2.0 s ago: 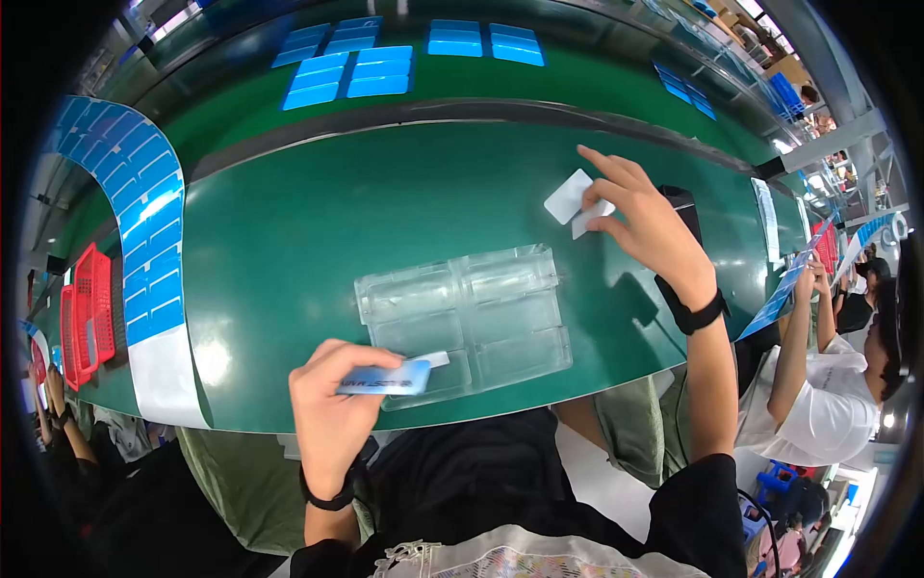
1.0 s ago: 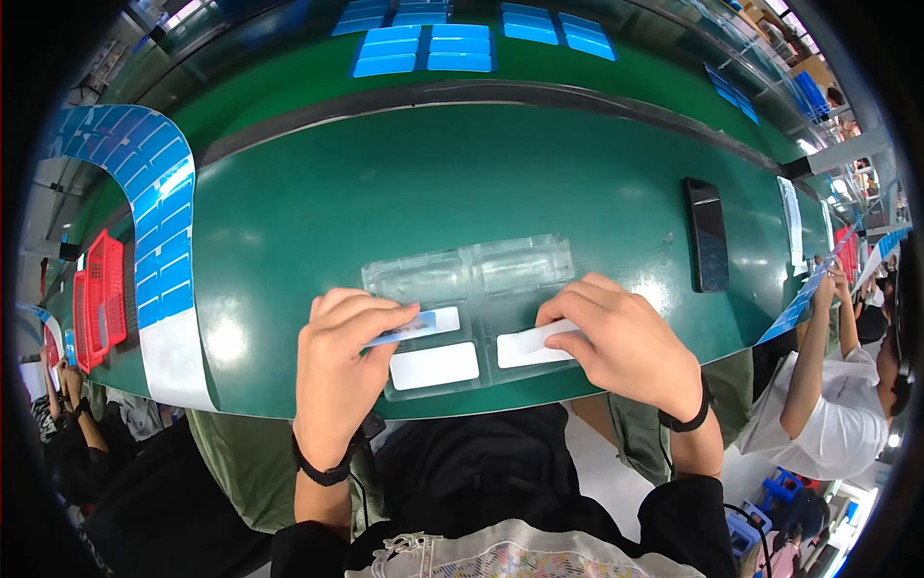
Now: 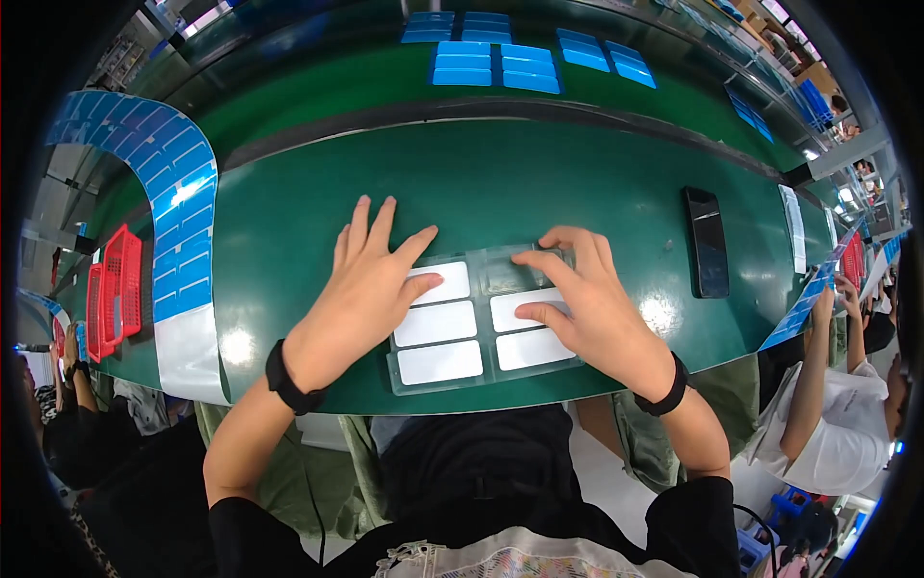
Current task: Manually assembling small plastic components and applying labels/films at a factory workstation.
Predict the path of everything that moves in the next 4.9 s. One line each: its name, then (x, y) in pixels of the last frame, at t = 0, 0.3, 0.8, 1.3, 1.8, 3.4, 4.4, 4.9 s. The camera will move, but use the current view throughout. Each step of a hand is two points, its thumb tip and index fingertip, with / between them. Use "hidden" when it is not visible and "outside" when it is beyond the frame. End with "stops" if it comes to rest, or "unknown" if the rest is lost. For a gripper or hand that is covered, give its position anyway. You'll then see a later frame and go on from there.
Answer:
left hand: (427, 279)/(428, 234) (437, 297)/(437, 240) (271, 347)/(259, 323) (222, 318)/(212, 299) (103, 301)/(110, 287) (139, 340)/(134, 309) (140, 339)/(137, 333) (142, 330)/(138, 324)
right hand: (529, 308)/(525, 266) (539, 307)/(541, 254) (619, 321)/(633, 277) (619, 331)/(612, 287) (610, 321)/(610, 283) (615, 317)/(614, 279) (610, 316)/(608, 276) (604, 314)/(601, 273)

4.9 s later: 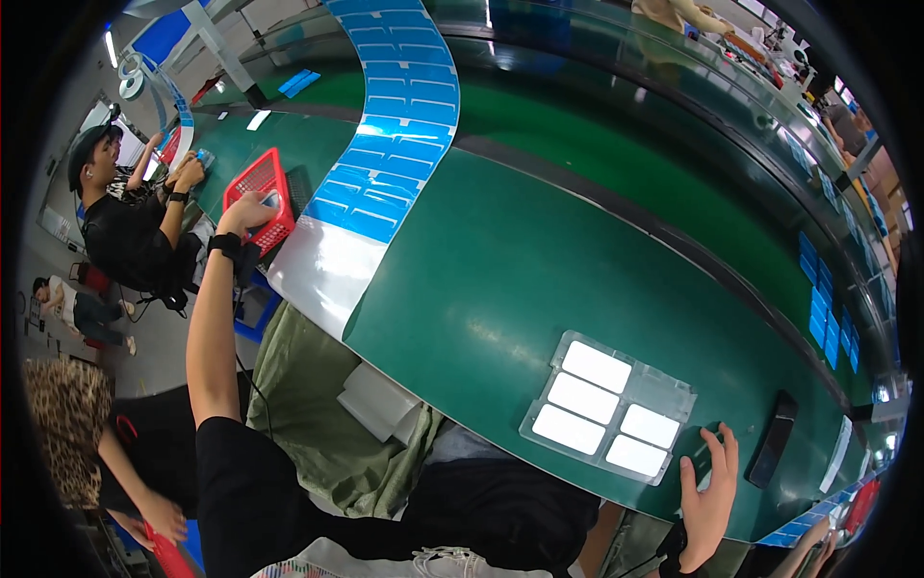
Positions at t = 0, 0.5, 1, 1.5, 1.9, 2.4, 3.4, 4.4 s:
thick stack of blue-gray cards: (269, 201) (267, 198) (263, 203) (263, 197) (262, 200) (240, 169) (567, 213) (550, 224)
left hand: (274, 211)/(271, 201) (272, 212)/(268, 202) (274, 214)/(263, 190) (272, 205)/(256, 186) (270, 200)/(249, 179) (251, 160)/(235, 142) (567, 245)/(574, 190) (325, 162)/(325, 153)

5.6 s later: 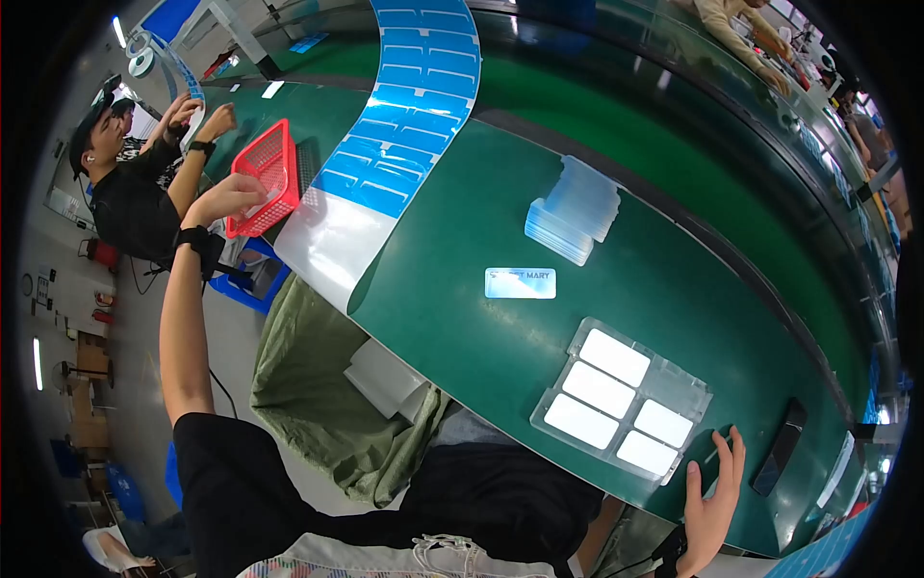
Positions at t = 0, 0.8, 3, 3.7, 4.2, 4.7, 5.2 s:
thin bunch of white-backed cards: (260, 199) (279, 178) (576, 433) (550, 415) (587, 447) (574, 452) (585, 431)
left hand: (260, 202)/(258, 204) (297, 186)/(277, 183) (570, 405)/(614, 418) (542, 364)/(574, 417) (600, 448)/(603, 458) (575, 455)/(596, 442) (584, 444)/(612, 412)
right hand: (698, 470)/(717, 439) (698, 473)/(718, 441) (586, 474)/(608, 444) (562, 489)/(571, 452) (593, 471)/(603, 445) (574, 480)/(599, 417) (594, 446)/(618, 413)

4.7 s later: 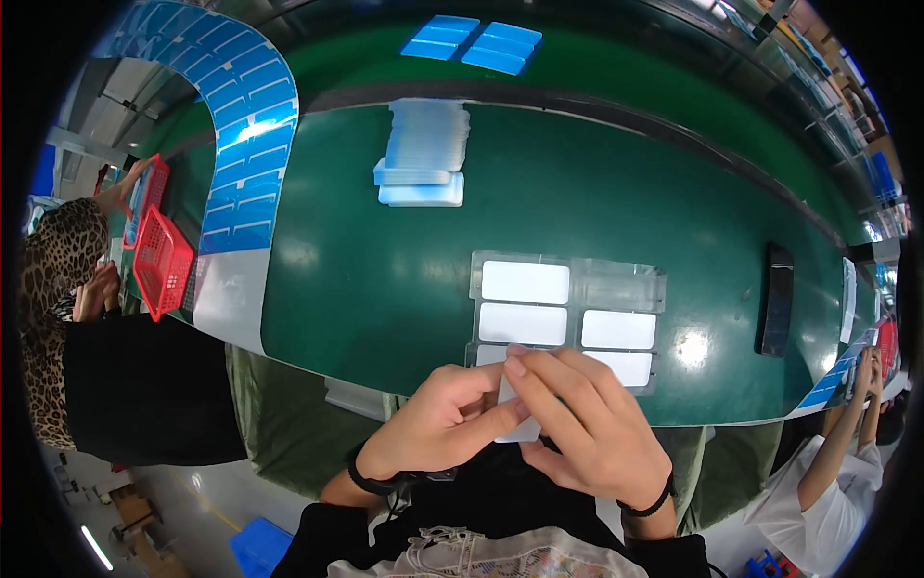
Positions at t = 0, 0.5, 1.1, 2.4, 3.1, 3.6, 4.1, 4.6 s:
thick stack of blue-gray cards: (424, 152) (424, 152) (424, 152) (437, 140) (417, 133) stops
thin bunch of white-backed cards: (517, 405) (505, 384) (519, 239) (562, 258) (455, 159) (460, 155) (492, 151) (511, 158)
left hand: (520, 408)/(542, 383) (507, 401)/(524, 352) (405, 224)/(449, 85) (418, 173)/(452, 98) (427, 185)/(444, 96) (433, 173)/(443, 98) (434, 166)/(445, 99) (430, 159)/(438, 97)
right hand: (538, 432)/(516, 361) (533, 391)/(533, 350) (551, 255)/(537, 232) (579, 269)/(568, 248) (461, 166)/(469, 124) (461, 164)/(471, 129) (521, 161)/(518, 137) (530, 169)/(540, 152)

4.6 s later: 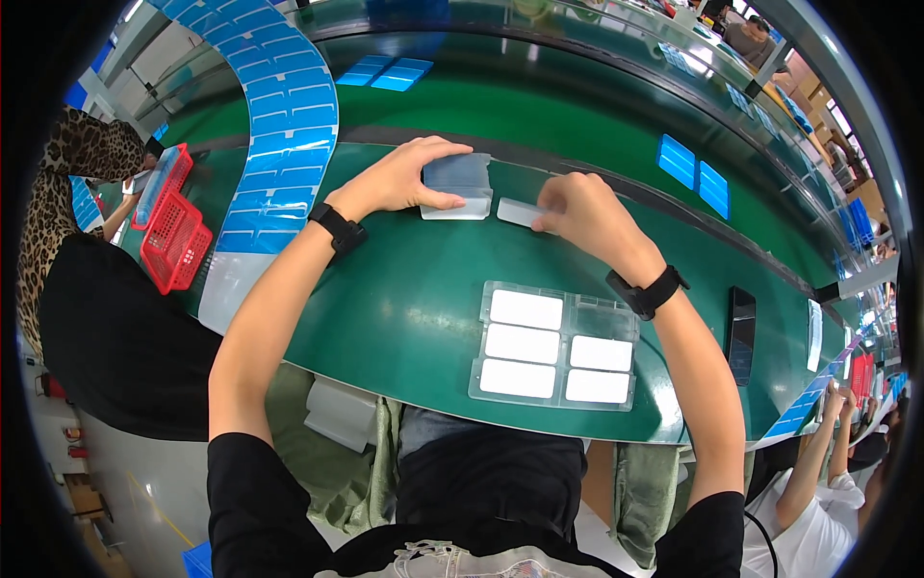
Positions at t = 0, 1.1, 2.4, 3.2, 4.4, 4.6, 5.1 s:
thick stack of blue-gray cards: (456, 184) (457, 181) (451, 182) (452, 176) (552, 224) (546, 223) (574, 215)
left hand: (456, 205)/(468, 152) (452, 217)/(464, 148) (449, 226)/(462, 151) (441, 204)/(458, 143) (558, 264)/(556, 199) (549, 257)/(549, 198) (577, 258)/(551, 197)
right hand: (540, 224)/(549, 211) (505, 221)/(504, 207) (464, 212)/(492, 138) (460, 209)/(467, 136) (573, 252)/(563, 199) (579, 255)/(555, 203) (575, 244)/(578, 179)

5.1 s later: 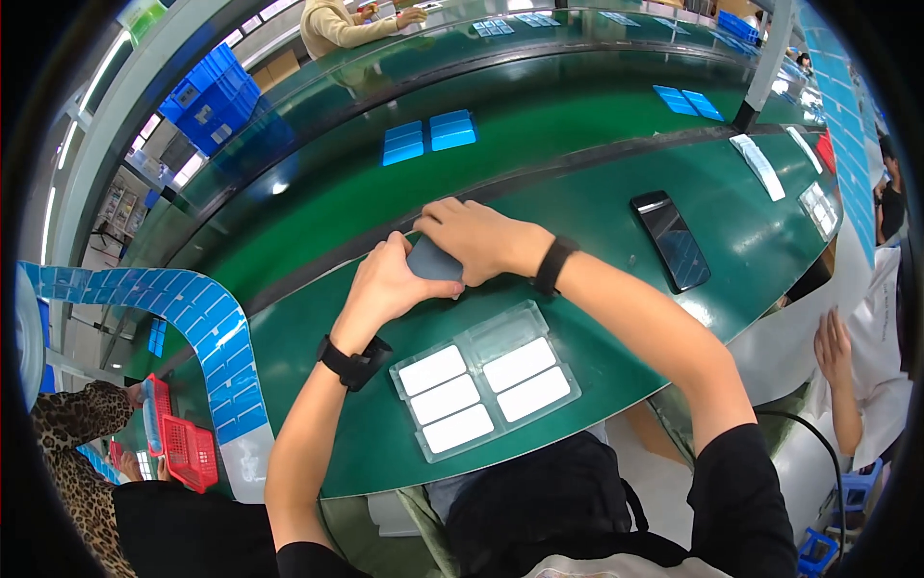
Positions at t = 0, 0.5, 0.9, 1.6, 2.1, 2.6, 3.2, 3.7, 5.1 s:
thick stack of blue-gray cards: (435, 260) (437, 253) (436, 254) (433, 251) (433, 249) (431, 253) (354, 272) (354, 269) (357, 262)
short stack of blue-gray cards: hidden hidden hidden hidden (470, 249) (498, 235) (543, 200) stops
left hand: (457, 294)/(410, 258) (462, 286)/(412, 252) (460, 284)/(415, 250) (459, 280)/(414, 254) (457, 278)/(414, 250) (436, 279)/(410, 251) (348, 294)/(339, 266) (368, 279)/(344, 260) (375, 268)/(353, 254)
right hand: (458, 278)/(419, 227) (444, 301)/(440, 223) (447, 290)/(444, 229) (460, 281)/(457, 223) (468, 274)/(467, 223) (492, 247)/(502, 212) (529, 204)/(554, 181) (530, 210)/(544, 186) (527, 199)/(542, 190)

